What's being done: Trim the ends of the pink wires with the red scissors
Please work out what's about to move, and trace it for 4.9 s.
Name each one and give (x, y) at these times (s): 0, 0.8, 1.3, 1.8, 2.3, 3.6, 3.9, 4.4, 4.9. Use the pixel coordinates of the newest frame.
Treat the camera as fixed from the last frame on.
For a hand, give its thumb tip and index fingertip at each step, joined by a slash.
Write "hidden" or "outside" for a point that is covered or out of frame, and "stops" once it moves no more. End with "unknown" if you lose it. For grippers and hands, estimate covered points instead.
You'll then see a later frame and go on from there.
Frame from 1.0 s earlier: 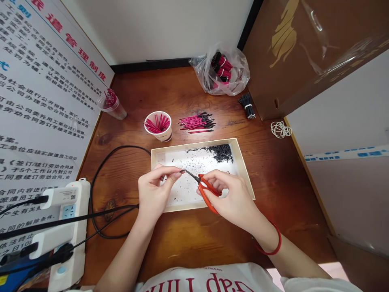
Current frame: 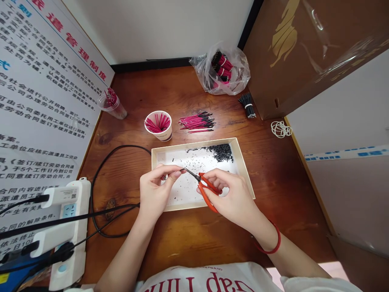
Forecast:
red-handled scissors: (205, 185) (205, 184) (205, 185) (204, 185) (205, 184) (205, 184) (205, 184) (206, 182) (206, 176)
right hand: (199, 187)/(200, 185) (198, 186)/(200, 185) (199, 186)/(199, 185) (199, 185)/(200, 185) (199, 186)/(199, 186) (200, 186)/(199, 185) (200, 186)/(199, 186) (203, 183)/(201, 181) (205, 175)/(202, 174)

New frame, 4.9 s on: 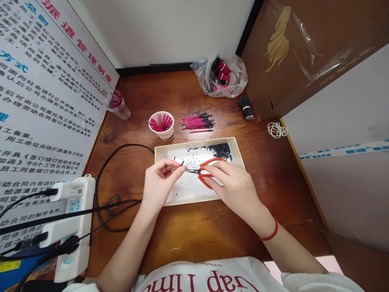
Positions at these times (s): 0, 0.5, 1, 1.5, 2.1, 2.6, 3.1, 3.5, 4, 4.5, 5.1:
red-handled scissors: (207, 173) (215, 173) (206, 181) (206, 181) (206, 180) (205, 181) (208, 172) (208, 168) (214, 175) (214, 175) (213, 169)
pink wire with black tip: (179, 167) (178, 166) (180, 168) (180, 168) (181, 168) (181, 168) (185, 171) (187, 187) (193, 225) (189, 226) (189, 216)
small bunch of pink wires with black tips: (164, 170) (165, 174) (167, 173) (167, 174) (167, 174) (167, 174) (170, 179) (172, 181) (166, 199) (164, 197) (166, 191)
left hand: (186, 167)/(181, 168) (183, 166)/(182, 163) (184, 167)/(187, 165) (183, 168)/(186, 166) (182, 167)/(187, 166) (182, 168)/(187, 166) (190, 172)/(190, 171) (195, 178)/(192, 183) (199, 201)/(197, 203) (199, 202)/(193, 205) (200, 195)/(193, 197)
right hand: (206, 171)/(203, 171) (210, 172)/(210, 170) (202, 181)/(201, 180) (202, 181)/(200, 181) (202, 181)/(201, 179) (202, 181)/(201, 180) (196, 177)/(208, 170) (184, 175)/(205, 164) (182, 188)/(199, 176) (180, 198)/(198, 175) (180, 186)/(198, 170)

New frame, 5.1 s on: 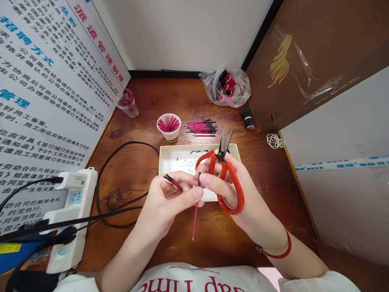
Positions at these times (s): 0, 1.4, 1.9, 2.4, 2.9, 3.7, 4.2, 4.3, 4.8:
red-handled scissors: (221, 167) (208, 180) stops
pink wire with black tip: (196, 208) (185, 164) stops
small bunch of pink wires with black tips: (176, 184) (173, 167) stops
left hand: (208, 189)/(200, 192) (189, 164)/(191, 164) stops
right hand: (192, 179)/(205, 168) (207, 180)/(206, 180) stops

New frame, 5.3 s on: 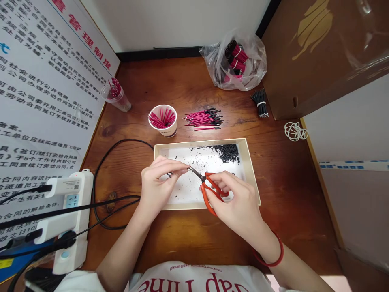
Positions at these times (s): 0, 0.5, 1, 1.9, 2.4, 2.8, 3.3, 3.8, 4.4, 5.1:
red-handled scissors: (209, 186) (211, 184) (211, 174) (224, 118) (199, 165) (200, 168) (207, 181) stops
pink wire with black tip: (182, 169) (183, 169) (193, 173) (206, 128) hidden hidden hidden hidden hidden hidden
small bunch of pink wires with black tips: (168, 174) (169, 174) (179, 179) (174, 163) (178, 168) (177, 167) stops
left hand: (185, 166)/(191, 170) (184, 166)/(191, 170) (193, 172)/(197, 175) (175, 164)/(185, 158) (185, 168)/(194, 172) (186, 169)/(188, 164) (182, 167)/(186, 166) stops
right hand: (209, 184)/(208, 187) (212, 184)/(210, 187) (204, 176)/(209, 171) (218, 125)/(225, 118) (176, 171)/(198, 158) (175, 172)/(199, 162) (205, 184)/(204, 179) (206, 184)/(201, 181) (204, 185)/(199, 181) (207, 184)/(204, 183)

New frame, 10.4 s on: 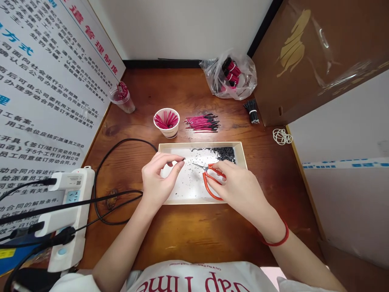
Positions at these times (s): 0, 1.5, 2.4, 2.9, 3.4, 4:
red-handled scissors: (212, 174) (205, 180) stops
right hand: (209, 175)/(210, 174) (203, 180)/(201, 179) stops

